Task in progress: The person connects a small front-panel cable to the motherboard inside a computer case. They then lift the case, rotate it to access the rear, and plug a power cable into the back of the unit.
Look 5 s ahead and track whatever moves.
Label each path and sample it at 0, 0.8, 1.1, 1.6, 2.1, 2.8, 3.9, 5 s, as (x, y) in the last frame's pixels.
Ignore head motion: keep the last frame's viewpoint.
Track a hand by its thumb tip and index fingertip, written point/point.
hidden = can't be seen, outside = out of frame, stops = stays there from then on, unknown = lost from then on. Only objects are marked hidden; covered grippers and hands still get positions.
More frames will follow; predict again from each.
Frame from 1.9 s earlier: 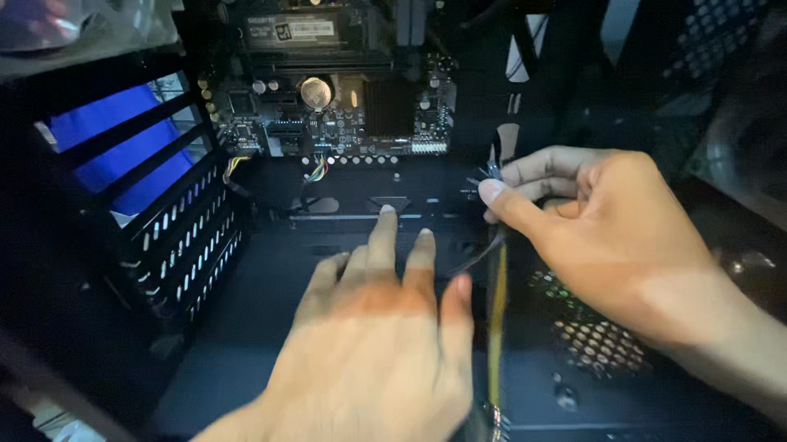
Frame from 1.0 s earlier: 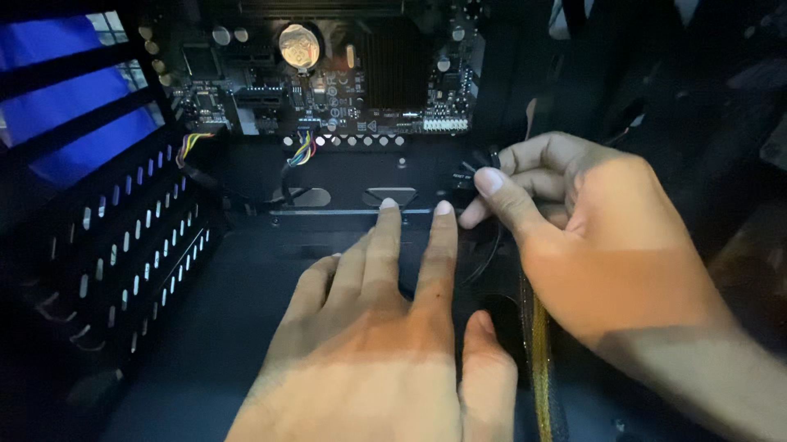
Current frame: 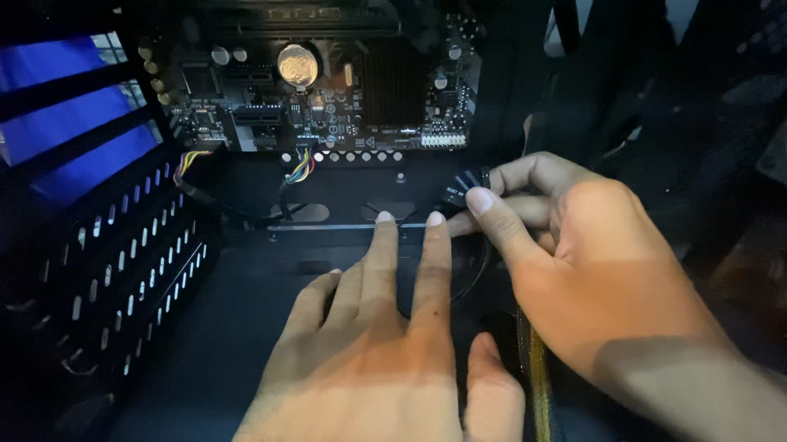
black front-panel cable bundle with small connectors: (466, 189) (459, 197) (443, 205) (445, 209) (427, 214) (425, 210) (418, 210) (415, 213)
left hand: (495, 344)/(437, 220) (497, 341)/(429, 228) (492, 346)/(417, 219) (486, 321)/(403, 195) (412, 230)/(415, 228) (406, 220)/(415, 180) (395, 231)/(393, 176) (390, 225)/(385, 187)
right hand: (474, 191)/(474, 210) (466, 200)/(470, 213) (460, 210)/(452, 204) (456, 216)/(452, 221) (435, 233)/(426, 263) (429, 233)/(411, 217) (427, 223)/(412, 227) (424, 237)/(417, 220)

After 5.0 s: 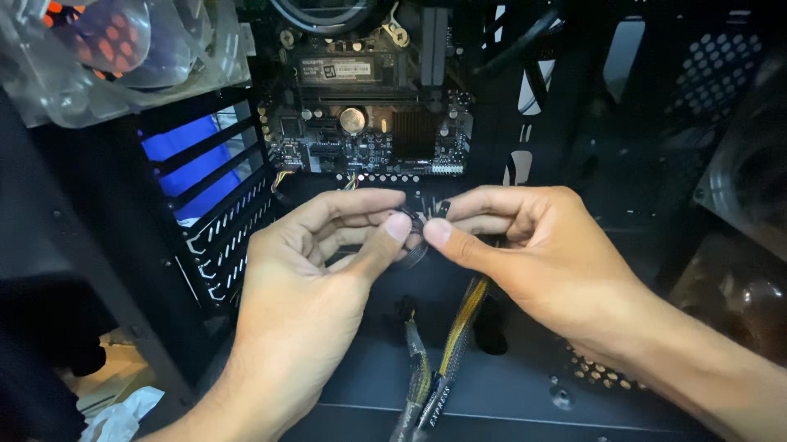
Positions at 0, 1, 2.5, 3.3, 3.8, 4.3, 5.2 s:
black front-panel cable bundle with small connectors: (423, 216) (423, 219) (418, 219) (421, 227) (410, 229) (425, 228) (463, 198)
left hand: (406, 222)/(406, 199) (397, 221)/(409, 201) (384, 219)/(397, 207) (405, 233)/(412, 208) (393, 228)/(405, 214) (404, 232)/(407, 222) (456, 193)/(455, 184)
right hand: (427, 231)/(426, 222) (426, 221)/(423, 234) (423, 229)/(418, 215) (425, 240)/(428, 227) (418, 250)/(419, 223) (439, 243)/(441, 223) (463, 208)/(475, 194)

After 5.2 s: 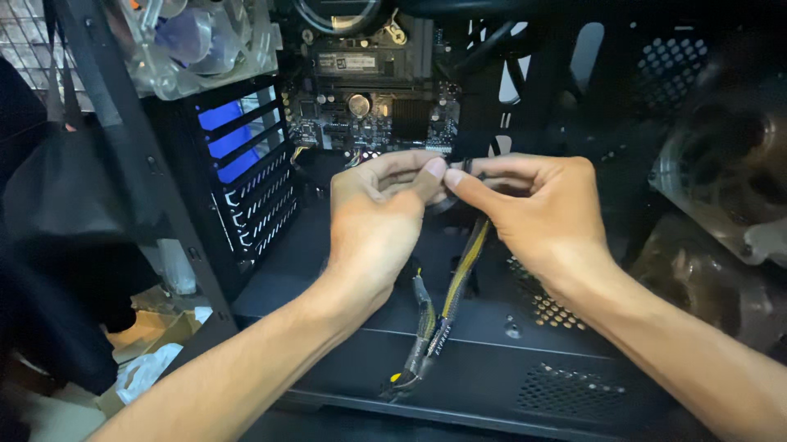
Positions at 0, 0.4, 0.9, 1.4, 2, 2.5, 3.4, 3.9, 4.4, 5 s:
black front-panel cable bundle with small connectors: (450, 168) (452, 166) (456, 167) (454, 170) (452, 182) (448, 185) (458, 156) (456, 162) (441, 158) (443, 156)
left hand: (444, 163)/(445, 158) (441, 162)/(450, 156) (446, 172)/(449, 158) (447, 168)/(455, 168) (442, 177)/(448, 176) (438, 189)/(443, 187) (441, 149)/(452, 152) (440, 157)/(452, 161) (433, 154)/(440, 162) (437, 149)/(445, 155)
right hand: (449, 176)/(461, 167) (452, 173)/(456, 166) (457, 174)/(456, 165) (453, 173)/(458, 173) (453, 178)/(457, 188) (450, 191)/(449, 206) (454, 164)/(456, 174) (444, 166)/(453, 188) (440, 157)/(436, 175) (453, 161)/(444, 178)

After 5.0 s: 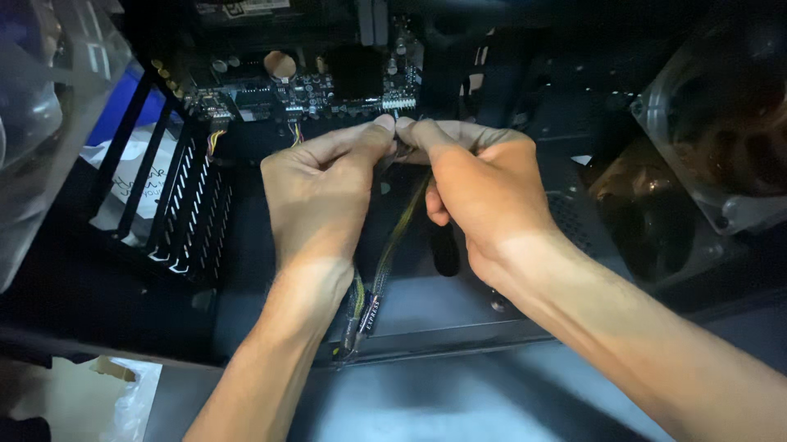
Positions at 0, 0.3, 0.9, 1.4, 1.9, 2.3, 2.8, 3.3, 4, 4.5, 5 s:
left hand: (389, 119)/(400, 123) (389, 123)/(395, 124) (385, 114)/(398, 130) (366, 125)/(397, 121) (338, 214)/(354, 151) (350, 245)/(364, 167) (356, 252)/(357, 159) (351, 253)/(359, 179) (355, 247)/(342, 158) (345, 260)/(356, 195) (369, 208)/(353, 164)
right hand: (410, 127)/(403, 153) (416, 131)/(402, 153) (415, 121)/(409, 147) (413, 121)/(402, 142) (414, 116)/(399, 129) (403, 110)/(391, 127) (392, 119)/(381, 128) (391, 116)/(385, 126) (391, 122)/(374, 131) (388, 121)/(382, 125) (410, 134)/(400, 136)

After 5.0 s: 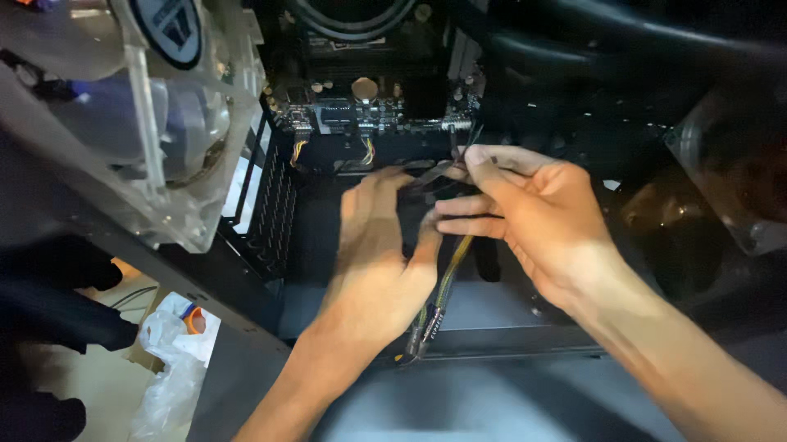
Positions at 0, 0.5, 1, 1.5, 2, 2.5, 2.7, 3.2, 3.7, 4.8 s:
left hand: (428, 219)/(413, 180) (450, 175)/(456, 163) (459, 177)/(462, 146) (448, 181)/(457, 164) (446, 182)/(457, 166) (442, 164)/(444, 151) (444, 160)/(451, 158) (435, 154)/(436, 154) (439, 159)/(433, 159) (448, 155)/(446, 153)
right hand: (471, 156)/(457, 157) (475, 155)/(462, 151) (470, 154)/(471, 154) (463, 143)/(463, 143) (458, 143)/(459, 153) (456, 162)/(446, 176) (446, 161)/(449, 161) (456, 161)/(466, 166) (439, 160)/(446, 150) (460, 149)/(453, 141)

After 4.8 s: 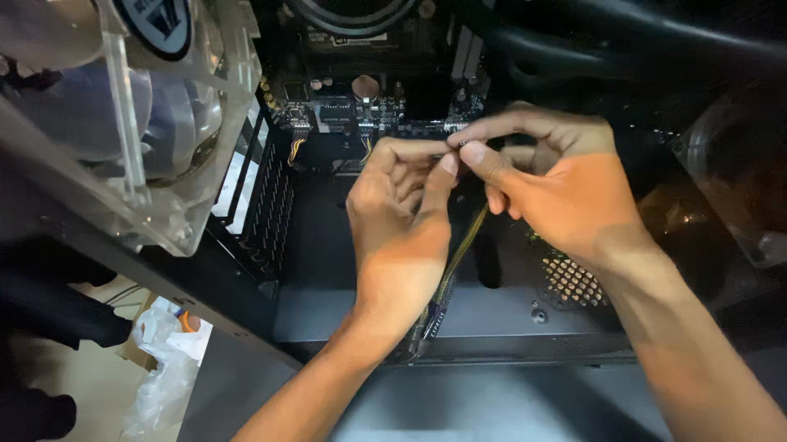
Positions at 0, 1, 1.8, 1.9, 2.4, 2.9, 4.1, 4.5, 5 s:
left hand: (450, 156)/(448, 155) (446, 151)/(446, 140) (449, 155)/(452, 148) (449, 153)/(456, 146) (450, 154)/(454, 147) (439, 147)/(449, 157) (442, 140)/(449, 153) (440, 147)/(445, 141) (444, 142)/(451, 140)
right hand: (463, 151)/(455, 143) (452, 140)/(458, 133) (454, 149)/(450, 140) (461, 145)/(462, 136) (463, 140)/(460, 139) (486, 116)/(480, 131) (454, 133)/(509, 178) (453, 127)/(478, 168) (452, 130)/(497, 169)

